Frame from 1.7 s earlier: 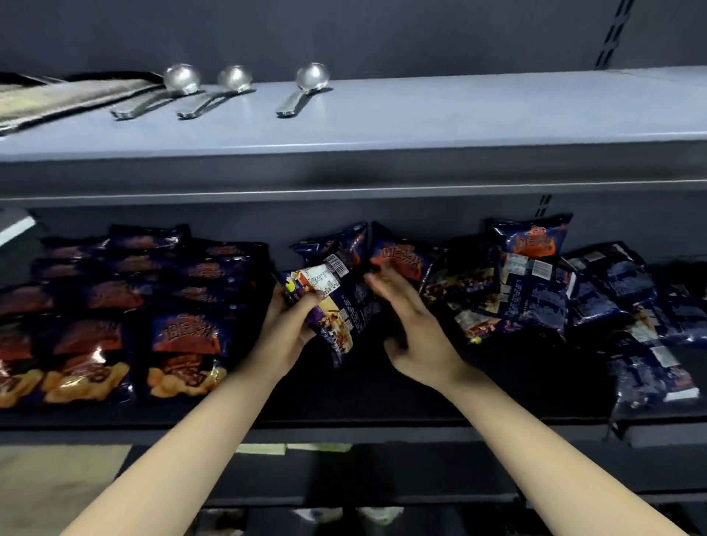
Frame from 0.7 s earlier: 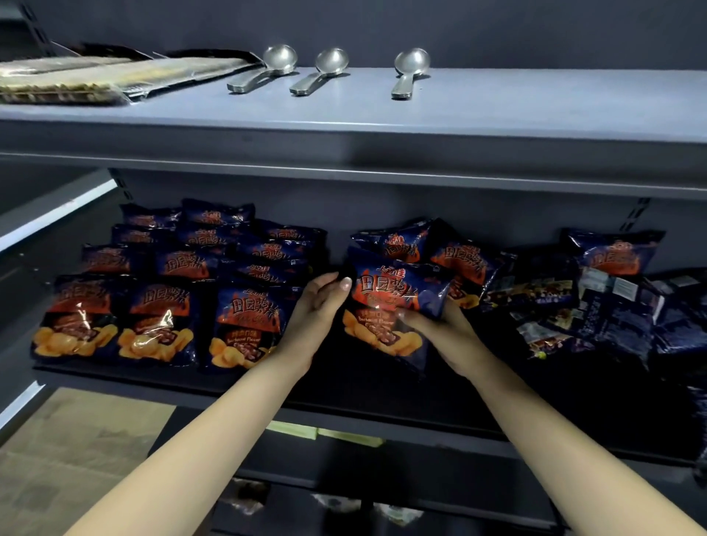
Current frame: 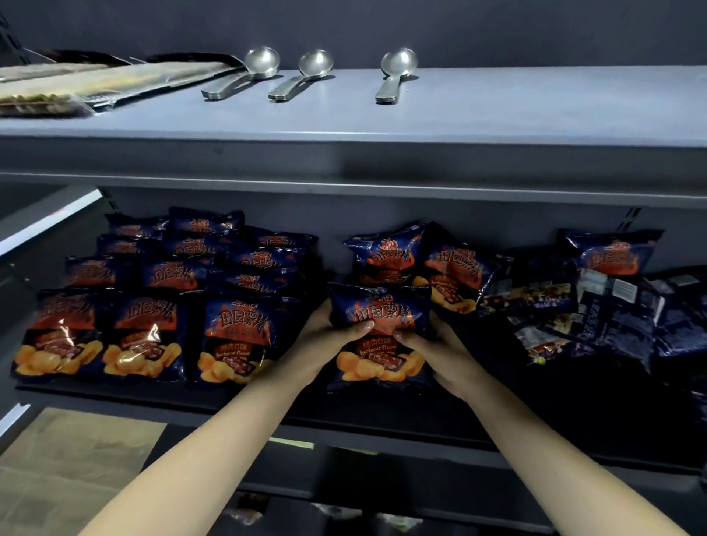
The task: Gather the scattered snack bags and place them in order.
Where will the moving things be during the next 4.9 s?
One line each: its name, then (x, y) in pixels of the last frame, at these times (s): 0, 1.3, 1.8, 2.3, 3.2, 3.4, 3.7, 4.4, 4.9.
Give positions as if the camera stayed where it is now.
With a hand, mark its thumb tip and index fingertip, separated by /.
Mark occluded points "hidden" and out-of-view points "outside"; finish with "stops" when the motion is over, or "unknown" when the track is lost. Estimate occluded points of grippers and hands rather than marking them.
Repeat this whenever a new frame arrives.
dark blue chip bag: (379, 335) (372, 272) (352, 285) (347, 286) (341, 284) stops
left hand: (371, 326)/(362, 299) (360, 292)/(346, 267) (332, 287)/(303, 268) (348, 303)/(309, 282) (380, 333)/(386, 298) (388, 338)/(399, 308) (389, 335)/(398, 302) (390, 345)/(405, 310) (442, 289)/(431, 243)
right hand: (393, 336)/(393, 305) (384, 282)/(399, 268) (364, 297)/(376, 280) (358, 301)/(384, 272) (387, 341)/(399, 306) (390, 348)/(406, 315) (391, 348)/(408, 318) (394, 351)/(411, 327) (491, 330)/(503, 300)

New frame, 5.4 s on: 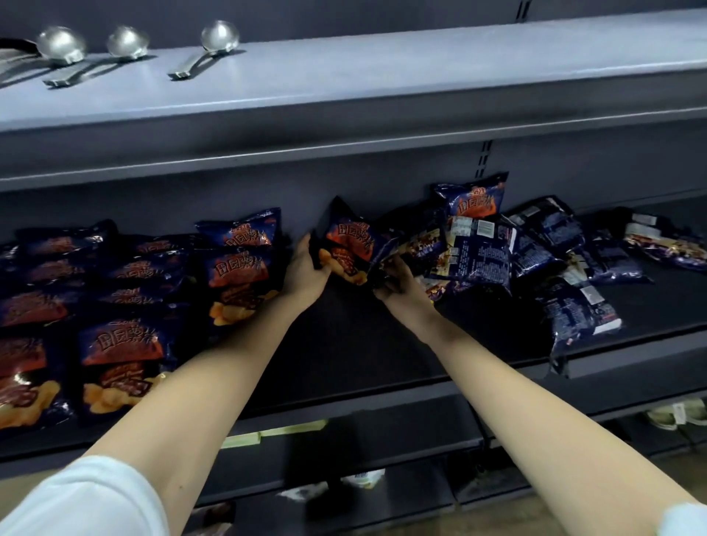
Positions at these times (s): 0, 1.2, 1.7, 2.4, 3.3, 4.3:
dark blue chip bag: (349, 245) (335, 243) (273, 286) (260, 311) (256, 308) (263, 304)
left hand: (329, 264)/(306, 233) (314, 259)/(300, 227) (243, 302)/(228, 275) (240, 336)/(204, 297) (234, 345)/(194, 310) (237, 340)/(198, 308)
right hand: (375, 289)/(394, 253) (354, 254)/(370, 232) (286, 294)/(295, 269) (264, 329)/(276, 295) (257, 332)/(259, 278) (235, 348)/(271, 280)

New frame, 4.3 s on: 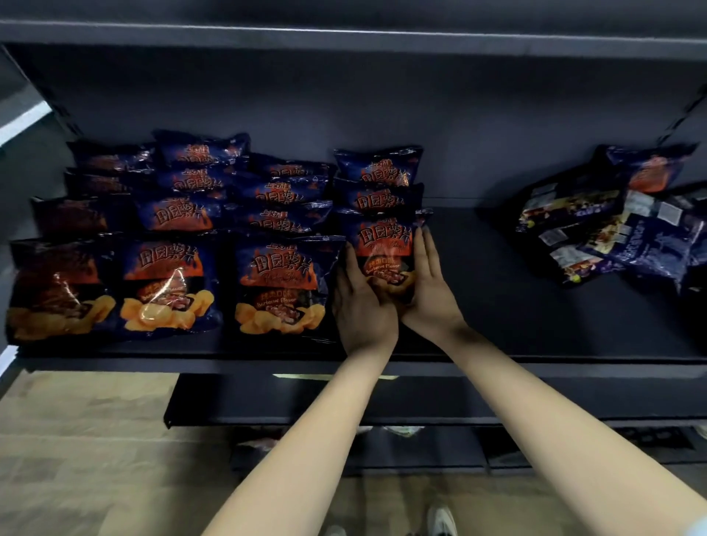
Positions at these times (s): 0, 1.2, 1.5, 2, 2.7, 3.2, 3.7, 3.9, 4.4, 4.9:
left hand: (376, 282)/(342, 242) (389, 292)/(346, 255) (406, 310)/(367, 275) (506, 270)/(489, 231) outside outside outside outside outside outside
right hand: (375, 290)/(422, 225) (383, 287)/(422, 229) (389, 285)/(428, 228) (524, 256)/(544, 212) outside outside outside outside outside outside

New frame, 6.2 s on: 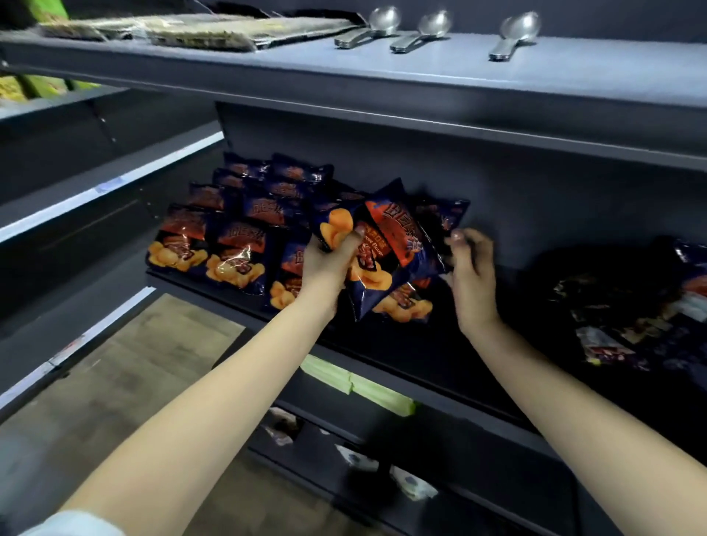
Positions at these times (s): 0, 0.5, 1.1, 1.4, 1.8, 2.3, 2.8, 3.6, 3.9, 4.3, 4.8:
dark blue chip bag: (376, 243) (353, 252) (384, 297) (380, 299) (380, 302) (382, 299) (387, 301) (390, 307) stops
left hand: (370, 224)/(352, 229) (335, 251)/(324, 250) (384, 328)/(357, 259) (378, 323)/(356, 259) (387, 331)/(369, 264) (389, 337)/(379, 266) (390, 338)/(381, 270) (394, 330)/(399, 269) (447, 321)/(468, 260) (561, 353)/(603, 294) (657, 383)/(695, 336)
right hand: (455, 228)/(454, 228) (367, 269)/(397, 257) (402, 318)/(452, 276) (383, 323)/(441, 286) (382, 337)/(437, 292) (385, 338)/(420, 296) (386, 336)/(433, 306) (402, 338)/(442, 304) (470, 335)/(509, 300) (613, 367)/(654, 334) (699, 415)/outside

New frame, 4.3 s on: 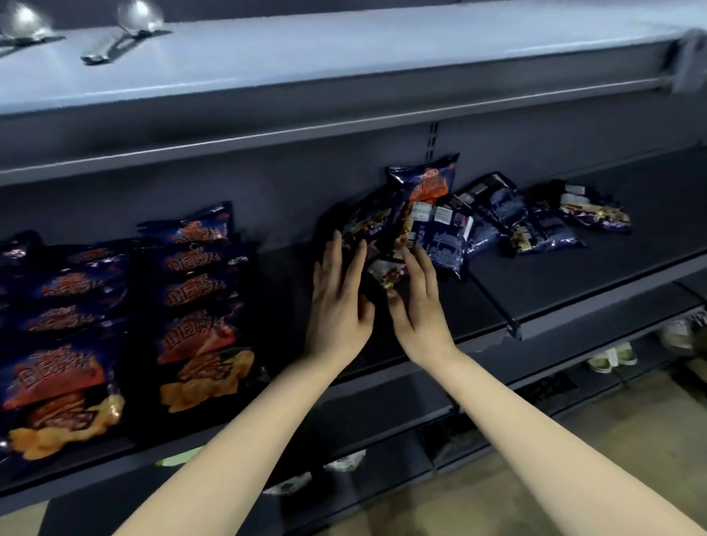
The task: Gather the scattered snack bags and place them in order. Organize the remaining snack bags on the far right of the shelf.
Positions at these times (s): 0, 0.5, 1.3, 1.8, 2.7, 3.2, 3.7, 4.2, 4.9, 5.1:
dark blue chip bag: (437, 234) (437, 234) (443, 233) (484, 225) (371, 247) (319, 235) (313, 279) (305, 262) (289, 230) (287, 231)
left hand: (366, 298)/(364, 239) (429, 278)/(431, 235) (428, 283)/(433, 238) (469, 245)/(455, 220) (329, 255)/(333, 257) (317, 248)/(307, 226) (311, 275)/(315, 229) (319, 306)/(319, 269) (340, 325)/(324, 296) (341, 326)/(323, 298)
right hand: (398, 289)/(408, 249) (456, 284)/(472, 237) (472, 291)/(453, 247) (508, 265)/(520, 224) (383, 264)/(378, 247) (373, 246)/(387, 231) (330, 300)/(327, 270) (320, 286)/(327, 278) (309, 253)/(324, 237) (314, 259)/(325, 234)

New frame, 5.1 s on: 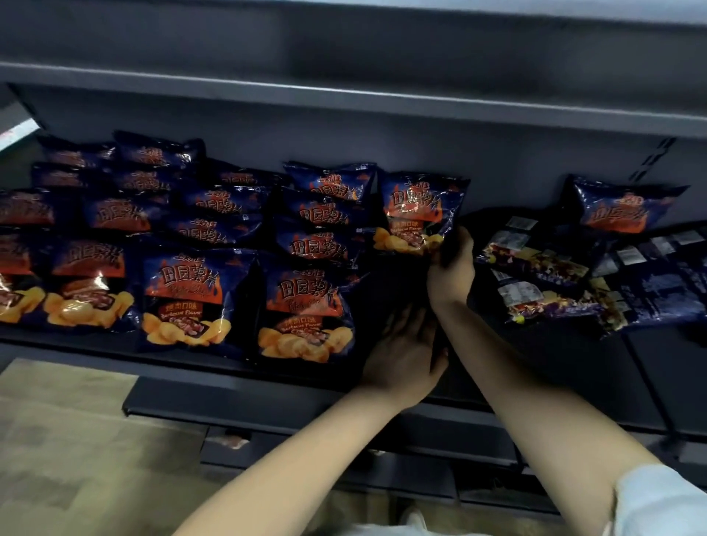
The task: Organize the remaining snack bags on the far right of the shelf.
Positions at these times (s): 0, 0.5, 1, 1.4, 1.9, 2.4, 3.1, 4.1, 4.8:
dark blue chip bag: (536, 252) (536, 252) (536, 252) (536, 252) (536, 252) (553, 255) (611, 231) (469, 268) (458, 291)
left hand: (444, 340)/(432, 300) (443, 342)/(429, 303) (444, 341)/(435, 295) (493, 349)/(492, 302) (538, 323)/(539, 267) (544, 291)/(543, 225) (600, 242)/(557, 215) (397, 267)/(405, 267) (466, 311)/(423, 264)
right hand: (436, 252)/(458, 229) (428, 254)/(457, 233) (444, 301)/(456, 271) (526, 351)/(529, 323) (584, 322)/(595, 297) (571, 303)/(586, 247) (599, 263)/(660, 215) (483, 283)/(489, 272) (557, 303)/(501, 261)

